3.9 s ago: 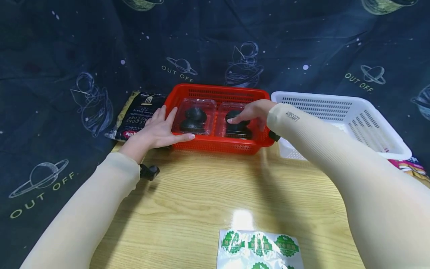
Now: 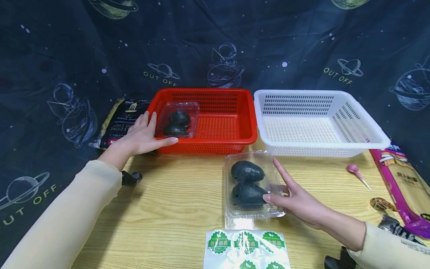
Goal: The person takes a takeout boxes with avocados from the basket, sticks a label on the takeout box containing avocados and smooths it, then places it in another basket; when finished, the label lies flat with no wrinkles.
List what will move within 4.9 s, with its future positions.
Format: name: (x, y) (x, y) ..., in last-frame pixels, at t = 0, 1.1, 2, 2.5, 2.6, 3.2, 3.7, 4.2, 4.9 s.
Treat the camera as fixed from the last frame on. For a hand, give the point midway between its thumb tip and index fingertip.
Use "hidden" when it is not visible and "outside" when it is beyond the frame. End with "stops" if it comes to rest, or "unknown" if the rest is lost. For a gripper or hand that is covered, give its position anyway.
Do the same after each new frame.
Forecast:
right hand: (263, 177) (262, 175) (246, 157) (250, 161) (253, 162) (256, 163) (260, 167) (265, 172) (262, 174)

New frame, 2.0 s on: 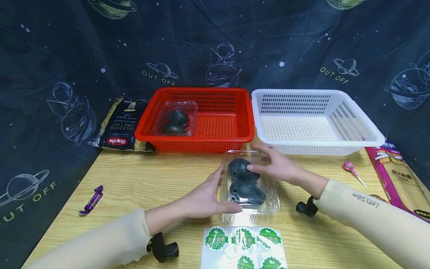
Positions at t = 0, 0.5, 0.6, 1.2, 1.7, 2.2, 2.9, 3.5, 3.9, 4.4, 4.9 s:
white sheet of green stickers: (244, 253) (244, 253) (244, 253) (244, 253) (244, 253) (244, 253) (244, 253) (244, 253) (244, 253) (244, 251) (250, 243)
round green label sticker: (216, 238) (216, 238) (216, 238) (216, 238) (216, 238) (216, 238) (216, 238) (216, 238) (216, 238) (216, 238) (225, 226)
left hand: (225, 180) (224, 180) (222, 179) (215, 172) (211, 173) (215, 173) (213, 171) (213, 172) (207, 174) (214, 230) (218, 229)
right hand: (243, 155) (247, 159) (251, 161) (253, 162) (257, 165) (262, 170) (259, 172) (258, 172) (266, 170) (264, 219) (248, 226)

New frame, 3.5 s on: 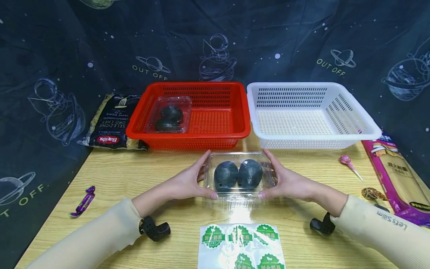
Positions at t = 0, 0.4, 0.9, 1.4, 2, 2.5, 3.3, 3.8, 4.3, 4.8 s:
white sheet of green stickers: (241, 250) (241, 250) (241, 249) (246, 241) (249, 241) stops
round green label sticker: (214, 236) (214, 236) (214, 236) (221, 224) (219, 227) (221, 224) (256, 165) (256, 159) (243, 164) (237, 170)
left hand: (208, 170) (202, 172) (209, 229) (214, 228) (220, 228) (219, 233) (202, 214) (213, 171) (215, 171) unknown
right hand: (254, 169) (262, 167) (261, 216) (245, 225) (215, 229) (217, 222) (251, 162) (247, 152) (236, 159) (231, 165)

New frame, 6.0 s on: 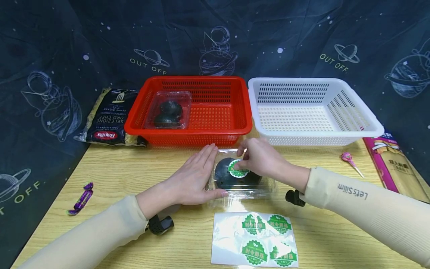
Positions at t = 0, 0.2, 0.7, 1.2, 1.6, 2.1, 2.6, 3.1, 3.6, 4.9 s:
right hand: (230, 164) (231, 165) (225, 173) (218, 185) unknown

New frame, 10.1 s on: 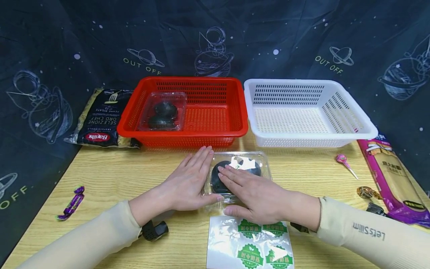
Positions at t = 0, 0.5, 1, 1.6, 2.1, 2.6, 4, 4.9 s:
clear takeout box with two avocados: (236, 177) (236, 177) (236, 177) (236, 177) (237, 176) (238, 179) (243, 178) (252, 178)
round green label sticker: (234, 172) (234, 172) (234, 172) (234, 172) (236, 172) (238, 175) (244, 173) (255, 172)
right hand: (216, 191) (223, 182) (216, 189) (248, 169) (257, 176) (257, 170) (252, 162) (262, 167)

